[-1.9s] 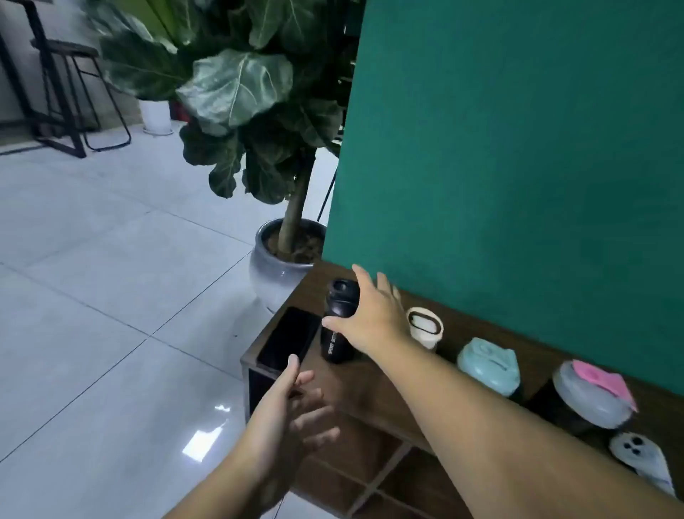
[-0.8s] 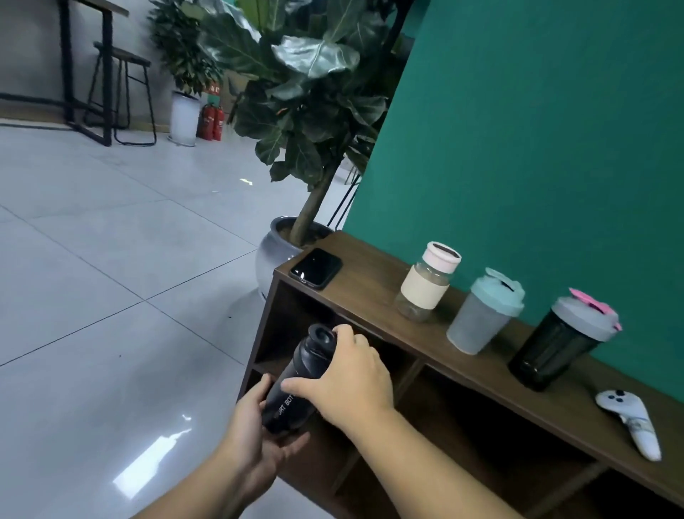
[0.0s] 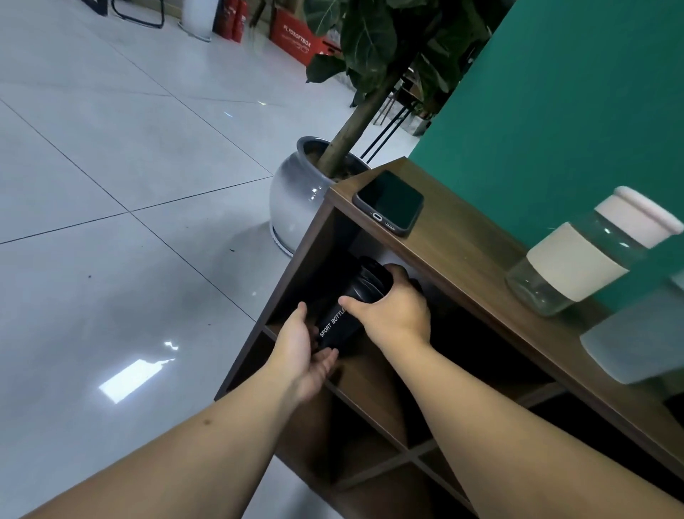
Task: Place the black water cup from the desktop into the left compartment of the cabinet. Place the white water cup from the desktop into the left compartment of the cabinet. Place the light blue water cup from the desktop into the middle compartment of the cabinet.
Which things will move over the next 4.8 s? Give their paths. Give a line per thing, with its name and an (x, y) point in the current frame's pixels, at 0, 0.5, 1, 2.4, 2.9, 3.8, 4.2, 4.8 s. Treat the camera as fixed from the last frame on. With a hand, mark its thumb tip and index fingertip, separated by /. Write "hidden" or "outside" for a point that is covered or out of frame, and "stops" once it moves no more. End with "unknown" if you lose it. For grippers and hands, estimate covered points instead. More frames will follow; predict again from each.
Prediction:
glass bottle with white sleeve: (582, 257) (582, 257) (582, 257) (392, 424) (398, 354) (412, 351) stops
shaker cup with light blue lid: (641, 337) (641, 337) (641, 337) (641, 337) (641, 337) (641, 337) (641, 337) (660, 319)
left hand: (309, 305)/(324, 321) (320, 315)/(334, 330) (436, 296)/(457, 334) (357, 403)/(355, 427) (363, 346)/(394, 366) (393, 352)/(416, 374) (564, 363)/(582, 389) (664, 332)/(638, 345)
right hand: (337, 295)/(378, 272) (332, 303)/(380, 269) (501, 273)/(510, 254) (409, 408)/(449, 360) (401, 333)/(433, 328) (411, 380)/(447, 337) outside outside

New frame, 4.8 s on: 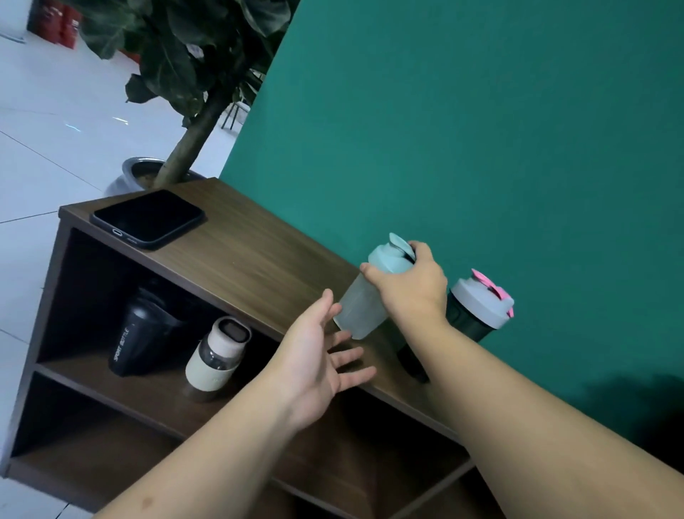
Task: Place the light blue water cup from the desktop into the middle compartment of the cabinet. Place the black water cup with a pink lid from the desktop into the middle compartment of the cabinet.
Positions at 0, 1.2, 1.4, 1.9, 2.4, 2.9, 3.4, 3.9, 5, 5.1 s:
shaker cup with light blue lid: (373, 290) (313, 422) (306, 408) stops
black shaker cup with pink lid: (467, 316) (467, 316) (467, 316) (467, 316) (467, 316) (467, 316) (467, 344) outside (368, 425) (371, 430)
left hand: (335, 296)/(344, 310) (274, 428)/(290, 427) (271, 414)/(285, 416) (276, 414)/(291, 412) (328, 431)/(349, 438) (400, 344)/(426, 354) (410, 359)/(407, 363) outside (336, 434)/(351, 436) (339, 433)/(355, 435)
right hand: (362, 261)/(402, 244) (300, 407)/(341, 390) (293, 395)/(333, 387) (285, 399)/(329, 382) (328, 417)/(348, 397) (450, 301)/(501, 270) (471, 321)/(509, 286) (386, 518)/(442, 454) (351, 419)/(389, 408) (350, 425)/(398, 408)

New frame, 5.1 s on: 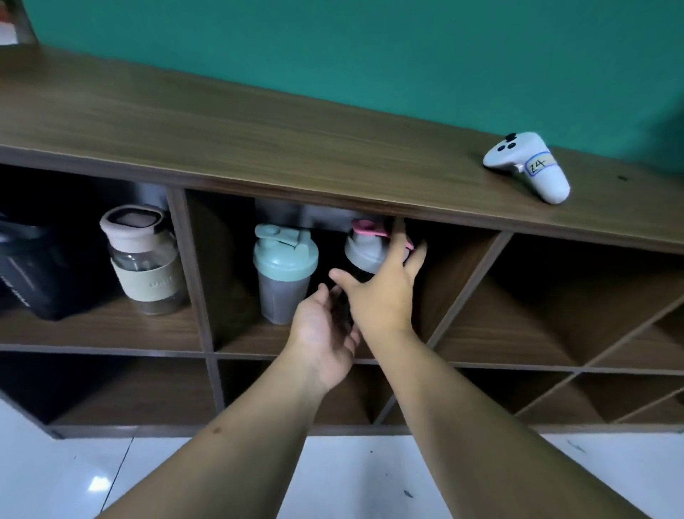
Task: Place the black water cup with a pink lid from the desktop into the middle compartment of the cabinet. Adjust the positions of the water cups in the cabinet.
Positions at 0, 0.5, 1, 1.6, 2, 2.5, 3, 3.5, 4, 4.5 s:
glass bottle with white sleeve: (146, 262) (146, 262) (146, 262) (146, 262) (146, 262) (146, 262) (146, 262) (139, 261) (128, 261) (128, 261)
black shaker cup with pink lid: (363, 268) (373, 279) (369, 274) stops
left hand: (326, 285)/(352, 282) (345, 280)/(364, 281) (339, 283)/(361, 281) (291, 309)/(290, 316) (275, 293)/(274, 280) (239, 315)/(261, 328) (64, 281)/(101, 286) (80, 264)/(139, 265) (32, 267)/(90, 290) outside/(24, 259)
right hand: (336, 271)/(391, 231) (367, 331)/(406, 285) (352, 328)/(387, 276) (318, 327)/(325, 301) (273, 312)/(300, 274) (264, 342)/(260, 333) (78, 335)/(133, 276) (108, 294)/(157, 256) (113, 324)/(142, 287) (42, 306)/(77, 261)

